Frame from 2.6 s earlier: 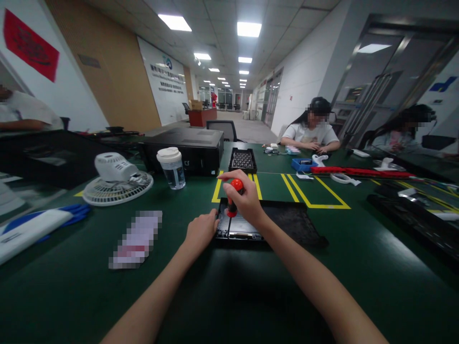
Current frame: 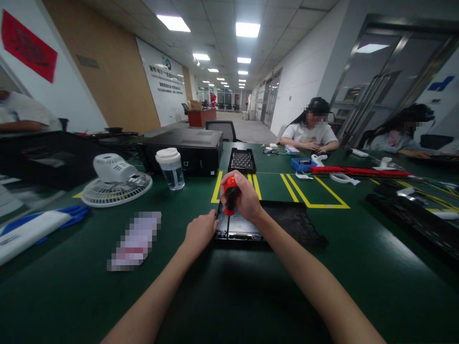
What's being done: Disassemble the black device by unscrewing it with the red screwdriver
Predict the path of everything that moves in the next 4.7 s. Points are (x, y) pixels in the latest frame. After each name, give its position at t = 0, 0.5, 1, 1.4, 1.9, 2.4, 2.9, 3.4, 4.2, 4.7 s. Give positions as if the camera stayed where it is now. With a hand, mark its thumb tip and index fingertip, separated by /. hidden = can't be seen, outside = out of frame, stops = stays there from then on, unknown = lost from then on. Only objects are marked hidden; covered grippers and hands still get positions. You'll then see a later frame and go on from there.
right hand: (237, 175)/(225, 183) (238, 175)/(227, 183) (236, 175)/(227, 181) (235, 176)/(229, 181) (234, 177)/(232, 181) (233, 177)/(236, 182) (230, 177)/(237, 183) (229, 179)/(239, 187) stops

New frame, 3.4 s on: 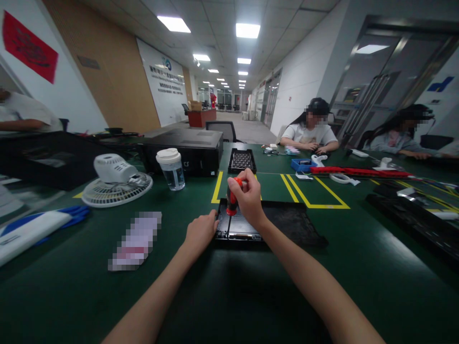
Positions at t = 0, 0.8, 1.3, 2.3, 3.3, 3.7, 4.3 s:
right hand: (229, 180)/(239, 187) (231, 177)/(242, 187) (232, 177)/(242, 187) (233, 180)/(230, 182) (232, 170)/(222, 185) (234, 171)/(225, 182) (235, 173)/(224, 183)

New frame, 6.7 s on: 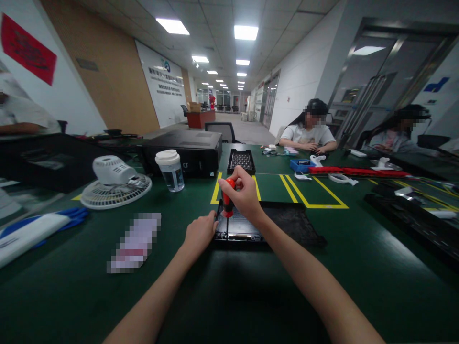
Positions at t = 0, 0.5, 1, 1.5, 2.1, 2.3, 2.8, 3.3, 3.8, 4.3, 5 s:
right hand: (221, 182)/(233, 187) (224, 178)/(236, 187) (227, 176)/(239, 186) (230, 174)/(239, 184) (232, 178)/(233, 182) (226, 179)/(218, 185) (226, 185)/(219, 190) (230, 169)/(226, 187) (231, 174)/(229, 186) (232, 176)/(225, 185) (235, 176)/(229, 183)

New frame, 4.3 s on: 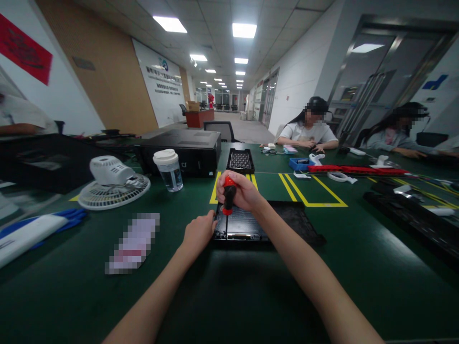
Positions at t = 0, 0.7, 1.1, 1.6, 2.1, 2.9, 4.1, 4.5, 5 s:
right hand: (230, 175)/(223, 184) (233, 175)/(227, 183) (234, 176)/(229, 183) (236, 176)/(233, 181) (236, 176)/(238, 180) (225, 178)/(235, 183) stops

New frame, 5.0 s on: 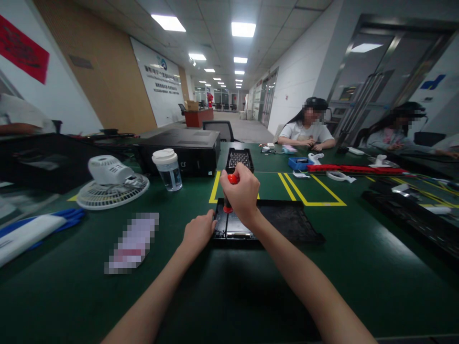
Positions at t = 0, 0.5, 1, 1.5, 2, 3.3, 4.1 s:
right hand: (227, 171)/(234, 181) (229, 174)/(234, 180) (242, 171)/(230, 182) (229, 176)/(227, 183) (235, 170)/(221, 175) (225, 177)/(220, 188) (221, 175)/(217, 186)

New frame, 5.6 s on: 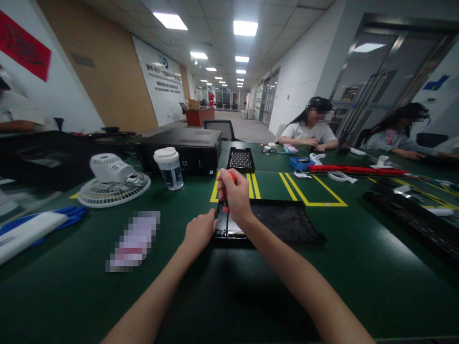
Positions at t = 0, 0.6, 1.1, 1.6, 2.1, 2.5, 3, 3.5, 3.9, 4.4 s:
right hand: (223, 170)/(219, 181) (222, 172)/(218, 181) (238, 177)/(221, 181) (230, 172)/(216, 178) (232, 179)/(223, 183) (224, 177)/(216, 184) (225, 175)/(219, 183) (226, 174)/(218, 181) (229, 173)/(220, 178) (234, 174)/(225, 177)

